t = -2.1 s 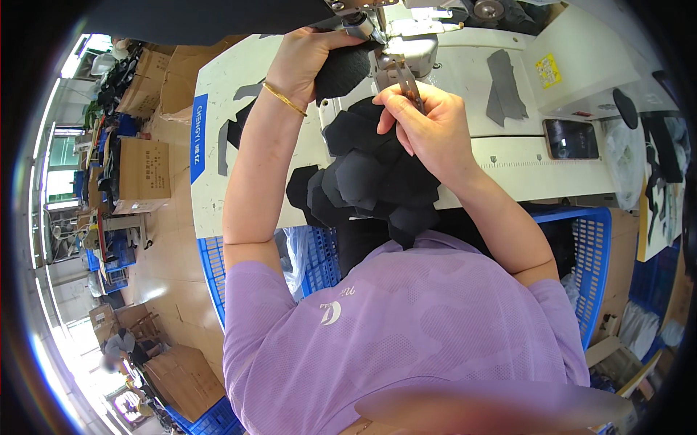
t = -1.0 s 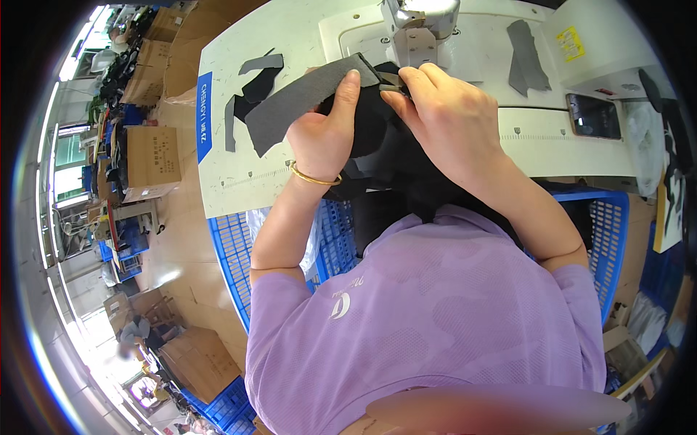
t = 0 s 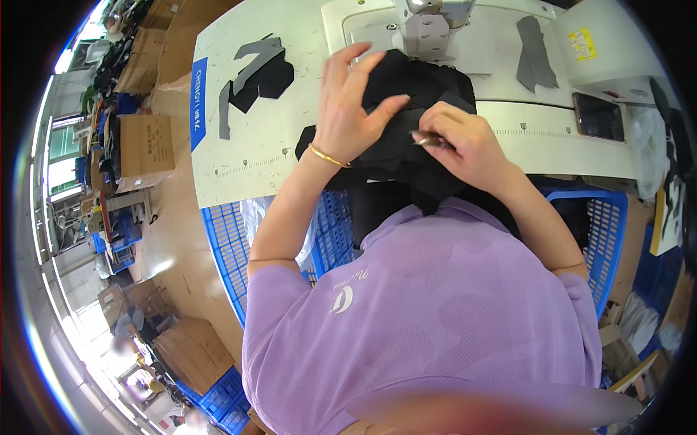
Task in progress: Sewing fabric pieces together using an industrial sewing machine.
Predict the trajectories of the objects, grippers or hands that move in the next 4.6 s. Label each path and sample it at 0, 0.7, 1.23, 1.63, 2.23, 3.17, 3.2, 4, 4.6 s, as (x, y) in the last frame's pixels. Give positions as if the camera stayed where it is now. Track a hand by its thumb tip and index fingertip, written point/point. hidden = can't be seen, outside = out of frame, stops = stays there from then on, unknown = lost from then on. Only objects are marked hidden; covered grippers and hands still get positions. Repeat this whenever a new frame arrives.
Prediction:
metal thread snips: (430, 140) (424, 129) (526, 31) (526, 31) (472, 68) (478, 75) (473, 72) (484, 72) (473, 76)
black polygonal fabric panel: (388, 82) (279, 74) (409, 108) (409, 100) (428, 107) (426, 110) (425, 110) (421, 101) (418, 96)
gray fabric strip: (535, 53) (535, 53) (524, 61) (526, 67) (370, 88) (362, 83) (362, 83) (366, 67) (361, 54)
left hand: (393, 91)/(377, 55) (276, 35)/(274, 34) (406, 79)/(407, 73) (405, 72)/(404, 65) (413, 78)/(409, 60) (414, 66)/(407, 57) (413, 66)/(406, 56) (408, 61)/(403, 56) (407, 48)/(399, 38)
right hand: (424, 138)/(435, 130) (442, 119)/(439, 106) (523, 44)/(527, 32) (523, 35)/(521, 24) (434, 70)/(438, 76) (443, 74)/(443, 75) (443, 76)/(443, 76) (455, 75)/(447, 78) (445, 73)/(441, 80)

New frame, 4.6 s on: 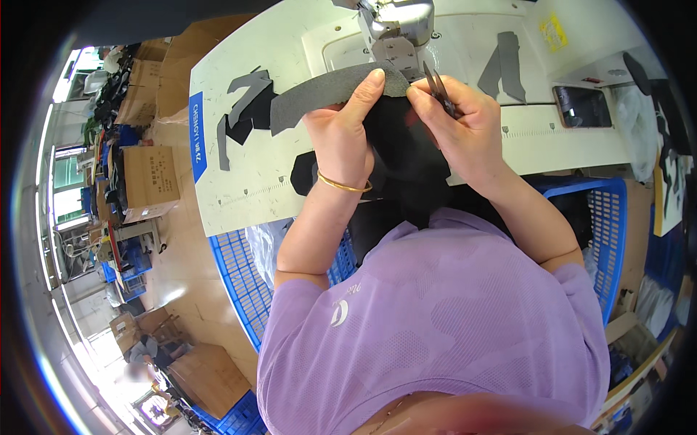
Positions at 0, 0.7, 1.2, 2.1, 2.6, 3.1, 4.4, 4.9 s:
metal thread snips: (440, 91) (422, 30) (418, 31) (422, 27) (419, 28) (412, 34) (421, 85) (390, 98)
black polygonal fabric panel: (390, 120) (362, 63) (358, 62) (350, 71) (341, 61) (333, 46) (330, 58) (369, 139)
gray fabric strip: (332, 87) (313, 15) (310, 14) (311, 12) (306, 4) outside (277, 17) (304, 112)
left hand: (375, 74)/(367, 66) (361, 17)/(361, 14) (360, 17)/(358, 9) (363, 25)/(366, 19) (355, 18)/(361, 10) (347, 11)/outside (319, 18)/(321, 12) (358, 94)/(346, 83)
right hand: (411, 93)/(411, 100) (398, 36)/(396, 62) (394, 37)/(392, 62) (400, 32)/(389, 58) (393, 35)/(380, 53) (391, 47)/(377, 59) (424, 66)/(400, 82) (392, 113)/(415, 108)

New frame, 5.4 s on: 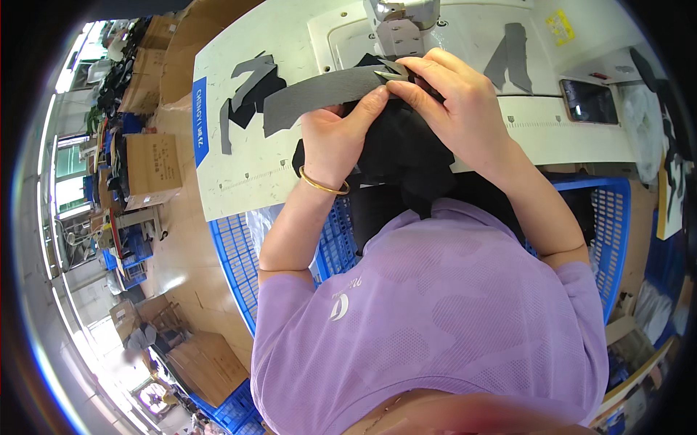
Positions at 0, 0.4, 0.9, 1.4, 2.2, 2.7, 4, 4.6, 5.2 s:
metal thread snips: (396, 72) (400, 63) (386, 63) (472, 93) (485, 101) (462, 103) (455, 73) (455, 91) (471, 81)
black polygonal fabric panel: (381, 120) (357, 114) (333, 115) (274, 95) stops
gray fabric strip: (325, 90) (326, 59) (292, 69) (253, 81) stops
black polygonal fabric panel: hidden hidden hidden (434, 121) (438, 124) (415, 126) (423, 122) (414, 127) (416, 127)
gray fabric strip: (517, 57) (517, 57) (517, 57) (517, 57) (517, 57) (517, 57) (359, 121) (349, 102) (357, 93)
left hand: (382, 89)/(378, 75) (354, 77)/(350, 72) (311, 76)/(310, 80) (352, 109)/(350, 79) (396, 116)/(404, 87) (409, 139)/(409, 101) (409, 82)/(409, 70) (403, 82)/(406, 79) (403, 85)/(405, 83)
right hand: (395, 87)/(407, 69) (400, 75)/(407, 65) (386, 74)/(400, 60) (450, 91)/(460, 86) (467, 98)/(469, 92) (446, 116)/(443, 114) (438, 83)/(437, 99) (429, 96)/(432, 100) (437, 93)/(440, 97)

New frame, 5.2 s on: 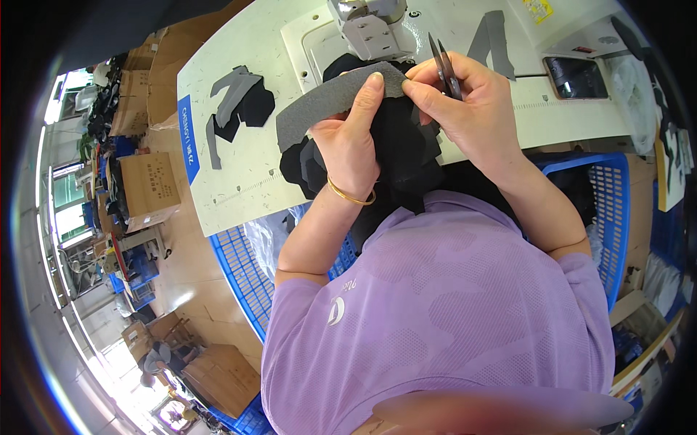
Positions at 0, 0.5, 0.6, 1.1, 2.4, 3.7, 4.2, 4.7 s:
metal thread snips: (445, 70) (447, 87) (445, 86) (448, 77) (383, 3) (392, 3) (383, 12) (385, 21)
black polygonal fabric panel: (394, 124) (393, 123) (393, 122) (391, 120) (324, 46) (310, 45) (303, 33) (305, 34)
gray fabric strip: (333, 96) (329, 95) (330, 94) (327, 87) (276, 4) outside outside outside
left hand: (377, 82)/(378, 79) (368, 77)/(371, 74) (369, 78)/(373, 75) (369, 73)/(374, 74) (325, 2)/(329, 1) (326, 3)/outside outside outside
right hand: (412, 86)/(416, 90) (407, 97)/(411, 89) (407, 97)/(409, 92) (411, 85)/(409, 94) (356, 15)/(354, 38) (360, 14)/(346, 32) (358, 29)/(346, 44) (361, 38)/(348, 56)

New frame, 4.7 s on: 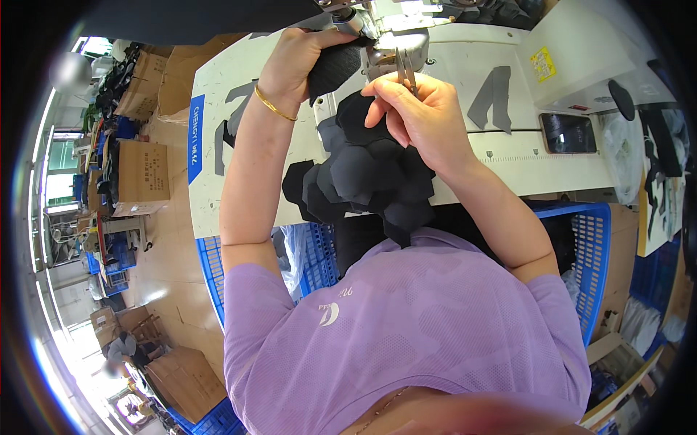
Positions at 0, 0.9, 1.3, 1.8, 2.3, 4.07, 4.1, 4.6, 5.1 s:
metal thread snips: (406, 72) (383, 112) (373, 115) (453, 143) (387, 202) (433, 120) stops
black polygonal fabric panel: (333, 67) (350, 147) (351, 153) (274, 123) stops
gray fabric strip: (314, 22) (292, 121) (293, 125) (251, 107) stops
black polygonal fabric panel: hidden hidden hidden (363, 117) (369, 131) (386, 154) stops
gray fabric strip: (501, 100) (501, 100) (501, 100) (501, 100) (501, 100) (332, 127) (329, 128) (330, 127) (333, 113)
left hand: (336, 33)/(343, 25) (338, 104)/(332, 97) (334, 109)/(328, 104) (316, 118)/(302, 98) (376, 125)/(370, 109) (378, 110)/(379, 105) (377, 110)/(379, 106) (373, 107)/(381, 111) (371, 102)/(383, 112)
right hand: (383, 84)/(369, 97) (380, 126)/(405, 121) (372, 127)/(396, 128) (433, 144)/(443, 134) (390, 191)/(379, 179) (405, 124)/(413, 129) (406, 124)/(415, 128) (406, 124)/(408, 135) (406, 124)/(404, 135)

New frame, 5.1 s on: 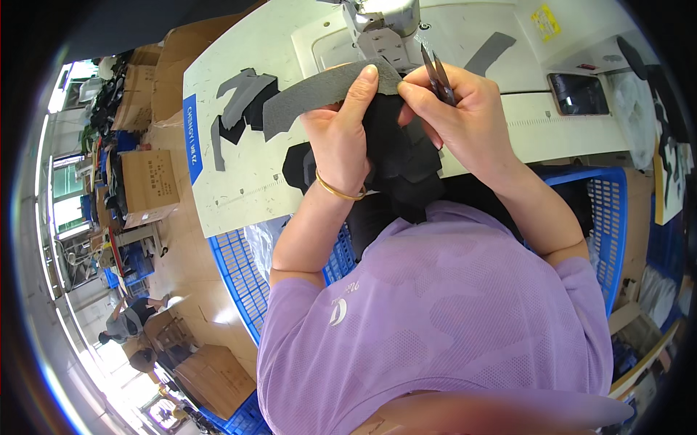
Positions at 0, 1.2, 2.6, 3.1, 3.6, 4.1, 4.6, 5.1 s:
metal thread snips: (438, 78) (418, 16) (409, 20) (398, 30) (397, 53) (405, 68) (386, 82) (383, 85)
black polygonal fabric panel: (384, 123) (357, 66) (335, 56) (327, 42) (326, 42) (324, 37) (335, 114) (309, 108)
gray fabric strip: (325, 88) (298, 22) (294, 1) outside outside outside (269, 88) (256, 87)
left hand: (365, 71)/(379, 81) (348, 15)/(355, 21) (340, 9)/(348, 6) (333, 7)/outside outside outside (311, 67)/(305, 62) (290, 71)/(285, 75)
right hand: (407, 90)/(405, 102) (385, 26)/(382, 46) (377, 28)/(366, 42) (371, 43)/(364, 58) (371, 64)/(365, 78) (385, 71)/(376, 97) (386, 98)/(405, 87) (386, 101)/(409, 94)

